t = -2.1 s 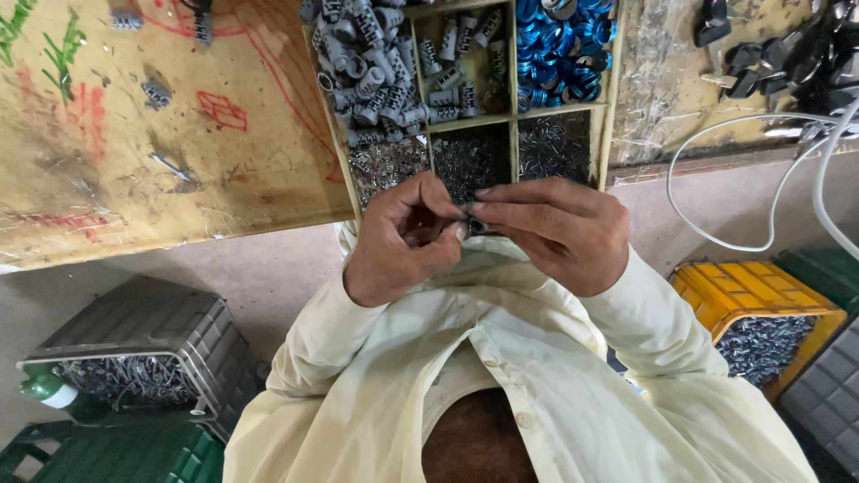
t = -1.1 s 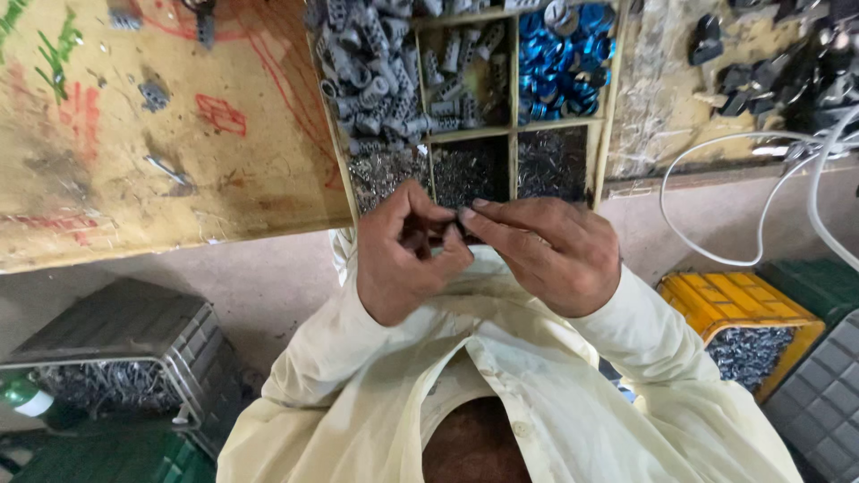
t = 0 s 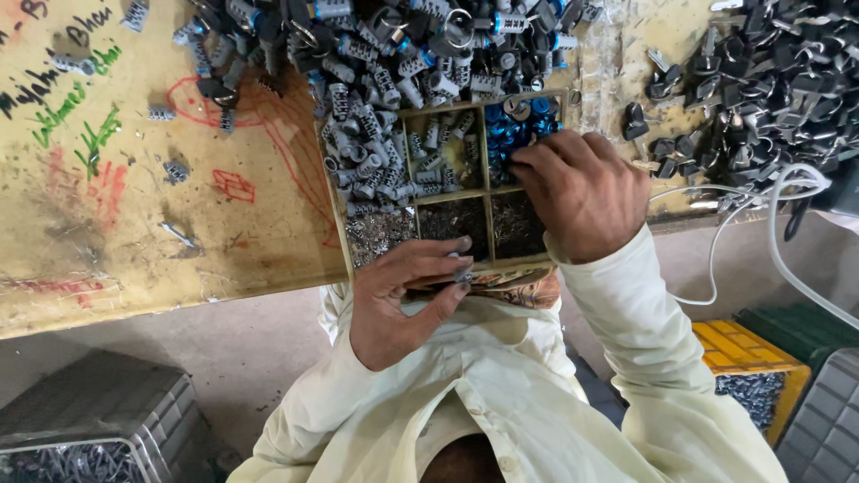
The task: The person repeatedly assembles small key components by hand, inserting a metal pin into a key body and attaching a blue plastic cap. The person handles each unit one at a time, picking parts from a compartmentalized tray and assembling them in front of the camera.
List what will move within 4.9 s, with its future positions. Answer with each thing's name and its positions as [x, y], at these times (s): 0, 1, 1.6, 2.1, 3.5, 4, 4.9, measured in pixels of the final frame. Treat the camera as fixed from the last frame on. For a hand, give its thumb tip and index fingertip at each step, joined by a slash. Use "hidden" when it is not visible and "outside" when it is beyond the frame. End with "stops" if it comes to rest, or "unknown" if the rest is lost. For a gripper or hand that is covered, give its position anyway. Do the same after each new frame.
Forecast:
grey lock cylinder: [460, 267] [466, 284] [461, 271] [463, 311] [453, 298] [508, 224] [584, 192]
blue cap: hidden [480, 268] [482, 277] [469, 313] [454, 294] [496, 256] [572, 185]
black-headed keys on a ring: [635, 121] [635, 121] [635, 121] [635, 121] [480, 281] [565, 239] [564, 164]
left hand: [457, 292]/[463, 263] [460, 295]/[474, 273] [465, 284]/[476, 256] [487, 324]/[488, 293] [454, 309]/[461, 290] [464, 314]/[465, 274] [400, 305]/[384, 288]
right hand: [519, 165]/[524, 157] [484, 277]/[493, 253] [502, 276]/[504, 262] [499, 295]/[507, 275] [488, 301]/[506, 286] [584, 246]/[606, 224] [469, 274]/[470, 249]

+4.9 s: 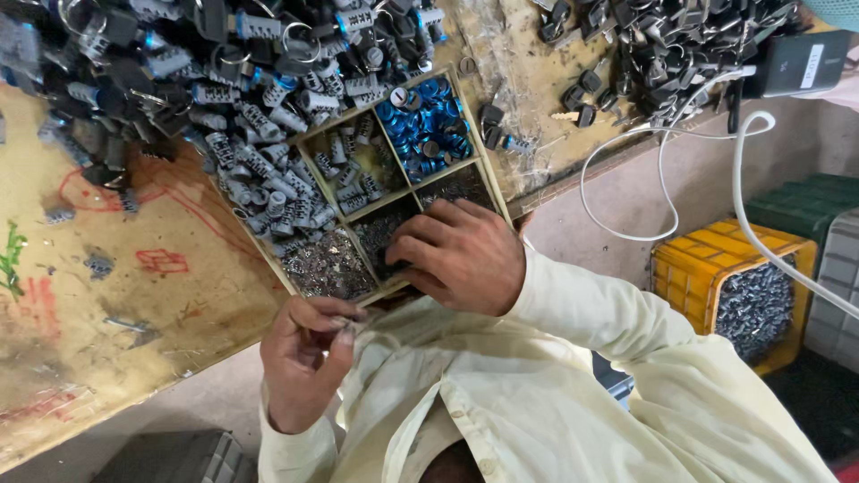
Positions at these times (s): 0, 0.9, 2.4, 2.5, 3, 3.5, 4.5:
small metal shutter piece: [349, 323] hidden [394, 276] [397, 277] [386, 281] [372, 285] [417, 265]
left hand: [352, 330]/[330, 319] [346, 295]/[347, 281] [381, 292]/[381, 269] [382, 292]/[383, 272] [382, 296]/[378, 279] [372, 297]/[370, 281] [407, 274]/[423, 268]
right hand: [413, 277]/[402, 253] [398, 273]/[396, 255] [414, 278]/[413, 270] [416, 279]/[414, 271] [406, 283]/[407, 267] [423, 219]/[422, 216] [426, 268]/[435, 260]

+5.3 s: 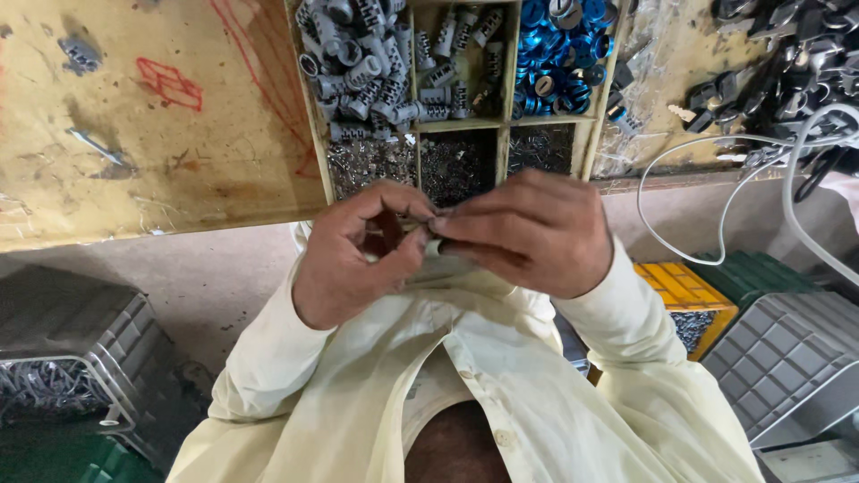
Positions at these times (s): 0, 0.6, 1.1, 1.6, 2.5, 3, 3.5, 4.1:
small metal shutter piece: [427, 225] [458, 236] [453, 193] [471, 230] hidden hidden hidden hidden
grey lock cylinder: [440, 223] [484, 219] [484, 214] [483, 229] [498, 255] [478, 222] [492, 224] [514, 262]
blue cap: hidden hidden hidden hidden hidden hidden [501, 216] [522, 264]
left hand: [423, 240]/[426, 222] [448, 246]/[446, 230] [445, 199]/[446, 186] [464, 242]/[451, 225] [480, 283]/[491, 238] [476, 252]/[479, 219] [473, 244]/[488, 207] [512, 282]/[523, 246]
right hand: [459, 221]/[457, 211] [489, 234]/[519, 215] [509, 218]/[503, 196] [491, 229]/[503, 210] [486, 265]/[511, 270] [563, 111]/[577, 100] [520, 227]/[531, 210] [615, 124]/[619, 117]

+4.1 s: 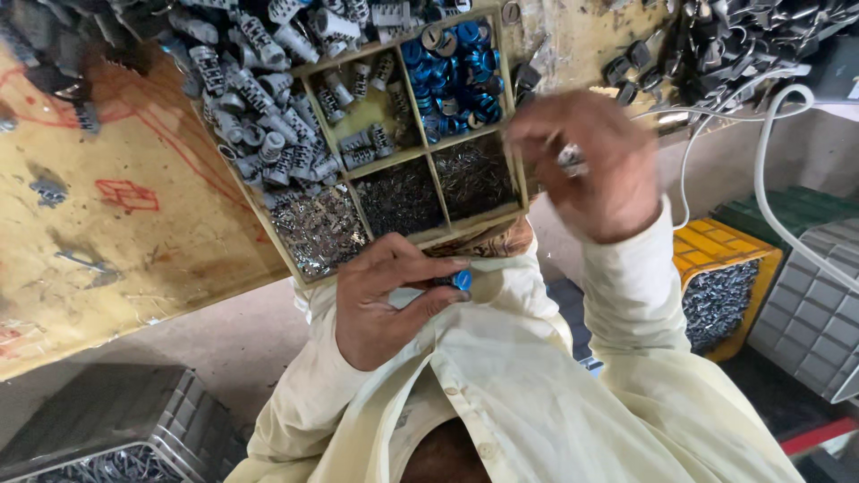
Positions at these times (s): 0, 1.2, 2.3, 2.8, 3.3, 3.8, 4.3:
black-headed keys on a ring: [528, 78] [426, 254] hidden hidden hidden hidden hidden
grey lock cylinder: [454, 280] [366, 248] hidden hidden hidden hidden hidden
blue cap: [462, 280] [372, 236] hidden hidden hidden hidden hidden
small metal shutter piece: hidden hidden hidden hidden [322, 256] [346, 267] [345, 265]
left hand: [459, 298]/[456, 264] [347, 278]/[363, 264] [304, 255]/[288, 239] [313, 263]/[292, 229] [318, 265]/[314, 254] [320, 278]/[323, 263] [314, 277]/[313, 262]
right hand: [512, 127]/[508, 122] [456, 330]/[457, 294] [392, 237]/[390, 206] [379, 253]/[380, 234] [395, 261]/[388, 247] [397, 292]/[383, 269] [397, 289]/[385, 271]

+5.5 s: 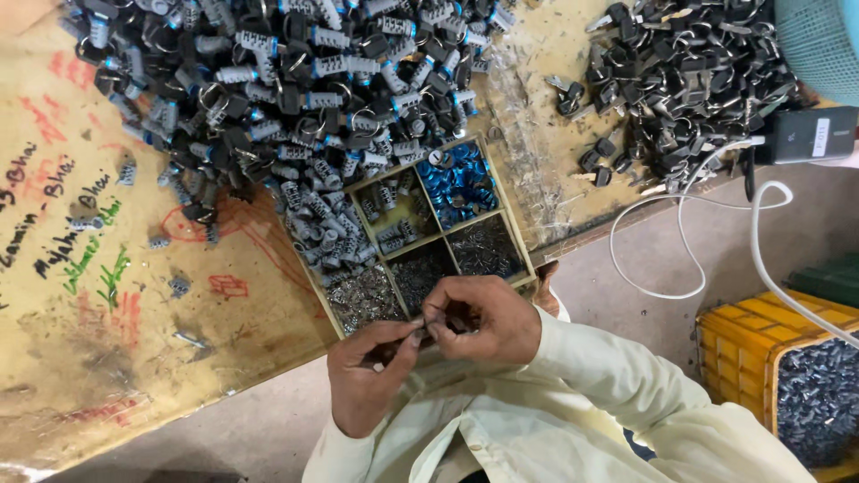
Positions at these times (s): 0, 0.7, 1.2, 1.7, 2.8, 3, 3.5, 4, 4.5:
small metal shutter piece: [421, 327] [430, 325] [407, 329] [388, 313] [415, 313] [405, 310] [397, 321] [393, 325] [390, 319]
left hand: [414, 343]/[414, 329] [426, 342]/[415, 328] [399, 336]/[401, 322] [381, 323]/[379, 309] [412, 327]/[413, 317] [403, 311]/[411, 295] [401, 329]/[398, 318] [392, 336]/[390, 320] [386, 331]/[387, 313]
right hand: [438, 332]/[439, 317] [444, 331]/[445, 318] [498, 274]/[489, 253] [476, 279]/[477, 266] [443, 306]/[447, 292] [421, 327]/[421, 315] [419, 331]/[422, 318] [414, 334]/[413, 324] [410, 323]/[411, 312]

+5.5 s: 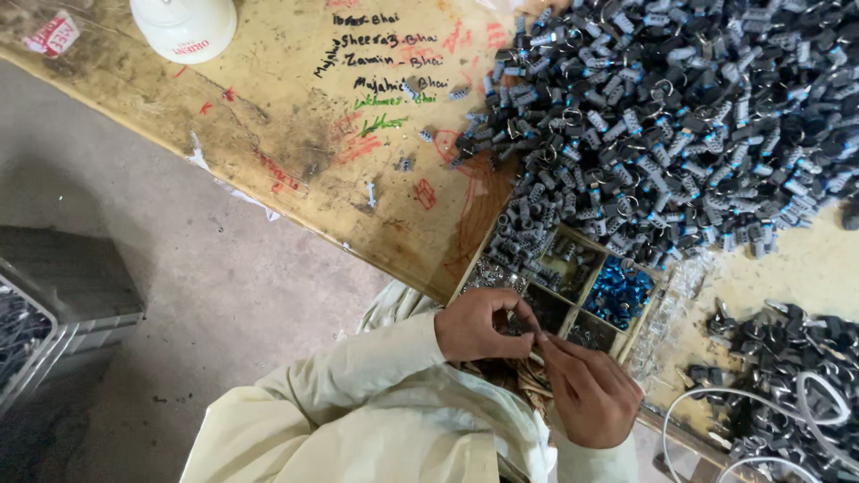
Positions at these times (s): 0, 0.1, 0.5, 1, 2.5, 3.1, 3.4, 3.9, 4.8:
small metal shutter piece: [536, 339] [531, 352] [526, 348] [540, 321] hidden hidden hidden hidden hidden
grey lock cylinder: hidden hidden hidden hidden [545, 345] [540, 331] [556, 357] [559, 348] [563, 359]
left hand: [532, 347]/[533, 335] [522, 353]/[527, 348] [520, 349]/[526, 340] [534, 327]/[538, 318] [535, 355]/[533, 334] [529, 349]/[546, 332] [541, 368]/[562, 349] [547, 360]/[566, 340] [547, 369]/[568, 352]
right hand: [551, 355]/[552, 344] [541, 359]/[546, 349] [540, 355]/[542, 343] [611, 292]/[619, 282] [558, 363]/[562, 346] [625, 336]/[631, 333] [632, 342]/[646, 341] [629, 347]/[644, 344] [565, 385]/[573, 382]

